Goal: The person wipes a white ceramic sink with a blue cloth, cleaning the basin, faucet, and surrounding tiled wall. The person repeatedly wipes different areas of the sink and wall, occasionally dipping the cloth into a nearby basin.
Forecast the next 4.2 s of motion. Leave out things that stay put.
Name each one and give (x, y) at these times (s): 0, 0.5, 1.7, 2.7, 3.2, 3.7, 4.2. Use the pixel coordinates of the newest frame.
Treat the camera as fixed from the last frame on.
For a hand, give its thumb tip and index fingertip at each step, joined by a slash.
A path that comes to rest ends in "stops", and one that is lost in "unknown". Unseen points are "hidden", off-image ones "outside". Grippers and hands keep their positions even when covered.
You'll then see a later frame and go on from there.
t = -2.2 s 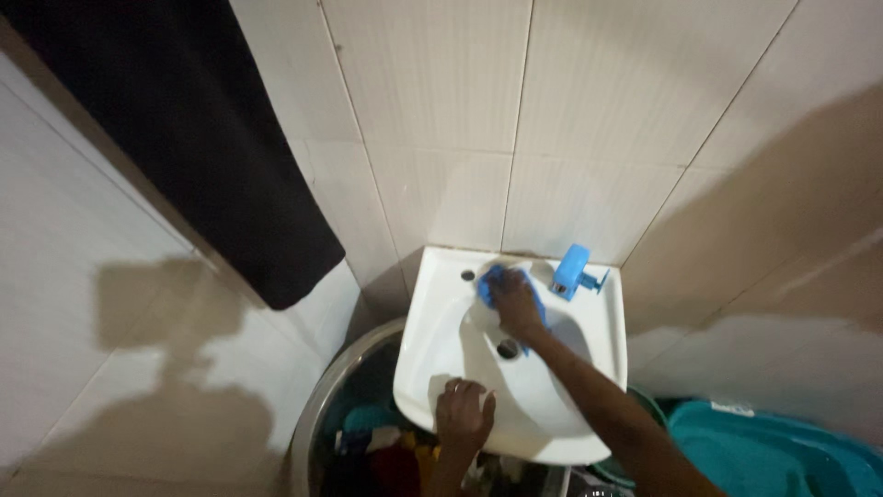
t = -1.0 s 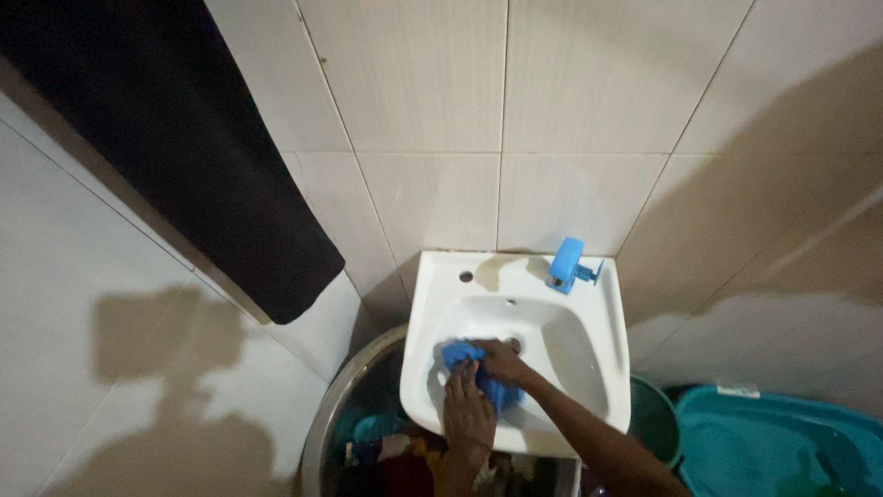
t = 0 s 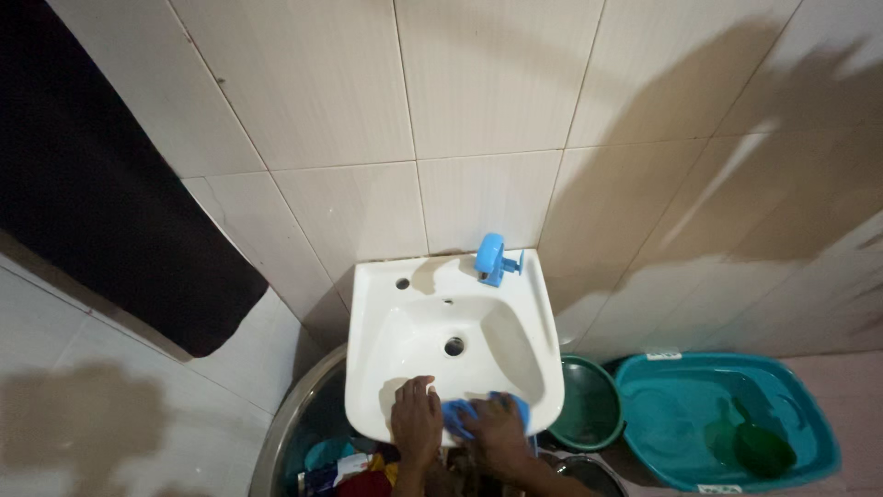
blue cleaning cloth: (480, 413) (535, 343) (534, 300) (520, 303) (501, 299) (476, 278) (462, 300)
right hand: (465, 442)/(458, 407) (536, 364)/(528, 329) (524, 312)/(528, 283) (517, 324)/(493, 298) (493, 317)/(467, 293) (462, 284)/(450, 265) (452, 312)/(430, 296)

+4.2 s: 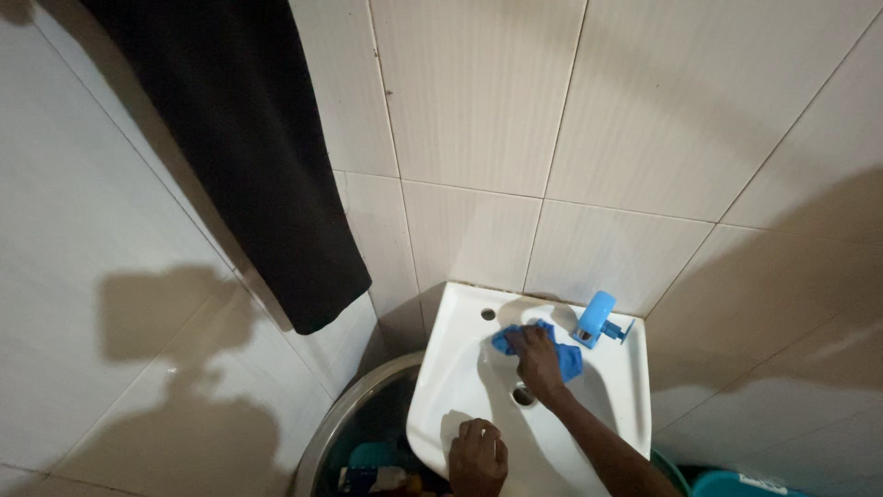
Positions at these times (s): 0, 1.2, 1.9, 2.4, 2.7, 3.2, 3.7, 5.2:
blue cleaning cloth: (541, 348) (572, 324) (579, 328) (584, 319) (598, 323) (575, 299) (583, 293) (603, 323)
left hand: (499, 442)/(496, 434) (561, 338)/(572, 333) (572, 335)/(581, 324) (576, 337)/(571, 319) (589, 333)/(581, 313) (592, 332)/(578, 315) (588, 328)/(575, 310) (590, 331)/(569, 317)
right hand: (526, 358)/(508, 334) (572, 345)/(579, 311) (586, 356)/(585, 314) (582, 334)/(582, 303) (592, 301)/(592, 286) (574, 313)/(561, 290) (572, 277)/(572, 277) (570, 300)/(576, 294)

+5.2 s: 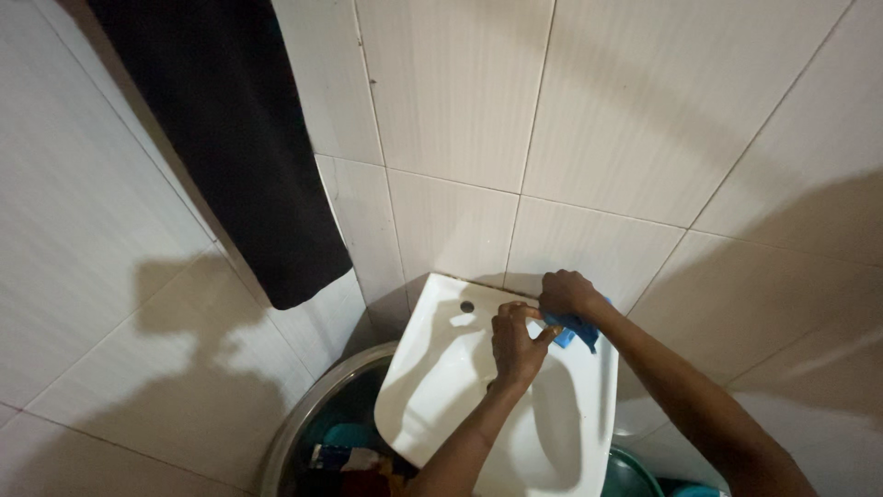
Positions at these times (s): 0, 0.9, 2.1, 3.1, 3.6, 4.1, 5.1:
blue cleaning cloth: (577, 324) (585, 312) (559, 308) (557, 361) (555, 382) (559, 369) (578, 323)
left hand: (557, 329)/(538, 315) (561, 326)/(539, 311) (555, 329)/(541, 307) (561, 328)/(572, 307) stops
right hand: (546, 299)/(553, 294) (564, 306)/(567, 299) (554, 279)/(552, 272) (570, 328)/(558, 318) (570, 340)/(557, 331) (570, 325)/(559, 317) (571, 323)/(587, 308)

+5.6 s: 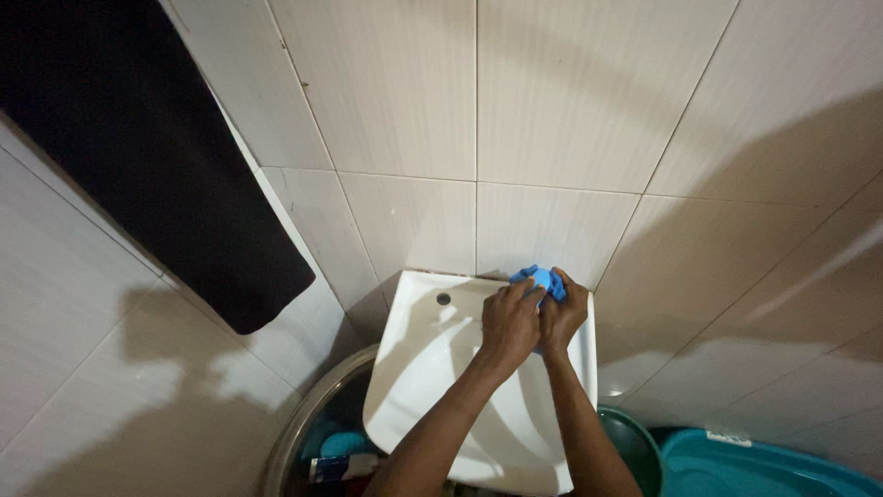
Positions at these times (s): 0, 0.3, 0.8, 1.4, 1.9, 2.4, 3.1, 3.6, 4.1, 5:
blue cleaning cloth: (546, 284) (550, 302) (540, 299) (535, 282) (534, 278) (538, 286) (524, 371) (547, 361) (558, 336) (542, 326)
left hand: (535, 308)/(540, 287) (536, 309)/(542, 289) (534, 311)/(542, 288) (541, 308)/(541, 284) (539, 310)/(544, 287) (539, 311)/(543, 287) (536, 306)/(542, 285) (534, 327)/(531, 289) (539, 321)/(531, 285) (447, 409)/(442, 390)
right hand: (552, 293)/(557, 271) (551, 305)/(558, 281) (542, 302)/(539, 292) (554, 292)/(535, 285) (551, 283)/(537, 277) (550, 294)/(543, 287) (552, 317)/(554, 318) (560, 323)/(560, 323) (577, 315)/(585, 297) (529, 355)/(536, 322)

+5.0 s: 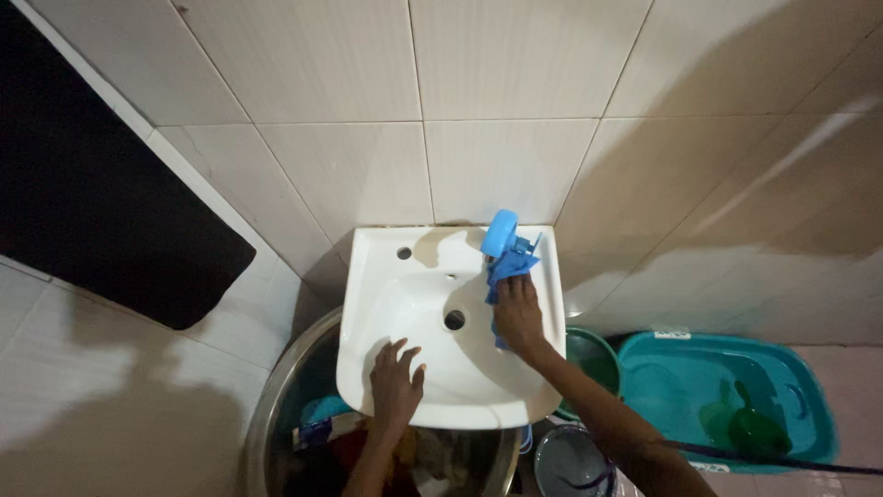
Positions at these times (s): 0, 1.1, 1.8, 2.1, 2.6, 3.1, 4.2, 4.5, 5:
blue cleaning cloth: (510, 273) (392, 258) (371, 303) (395, 264) (409, 289) (384, 337) (409, 298) (373, 338) (397, 310)
left hand: (423, 367)/(417, 349) (427, 364)/(419, 363) (422, 362)/(412, 352) (421, 365)/(417, 362) (409, 361)/(392, 340) (403, 359)/(391, 339) (413, 359)/(405, 341) (401, 357)/(394, 340) (392, 351)/(381, 336)
right hand: (500, 304)/(505, 270) (373, 281)/(374, 253) (373, 324)/(366, 300) (408, 292)/(397, 272) (421, 304)/(407, 285) (388, 366)/(379, 344) (401, 315)/(410, 293) (392, 370)/(384, 353) (379, 346)/(376, 328)

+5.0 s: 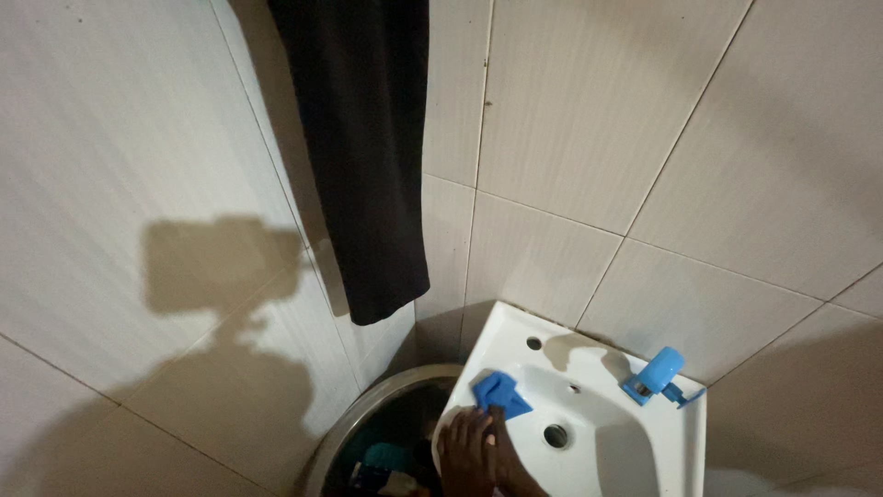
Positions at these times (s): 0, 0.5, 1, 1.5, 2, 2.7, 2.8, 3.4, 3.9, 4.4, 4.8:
blue cleaning cloth: (499, 395) (503, 408) (551, 490) (522, 482) (546, 481) (590, 495) (576, 475) (510, 452) (584, 484) (507, 431) (536, 487)
left hand: (492, 436)/(485, 414) (494, 436)/(484, 414) (497, 449)/(494, 437) (504, 462)/(500, 454) (507, 458)/(501, 453) (507, 459)/(505, 451) (507, 458)/(505, 450) (505, 455)/(502, 442) (504, 456)/(503, 450) (502, 450)/(498, 432) (504, 452)/(503, 441)
right hand: (471, 423)/(471, 402) (469, 444)/(469, 414) outside outside outside outside outside/(560, 477) (494, 490)/(487, 479) outside/(562, 487) (472, 473)/(468, 438) outside

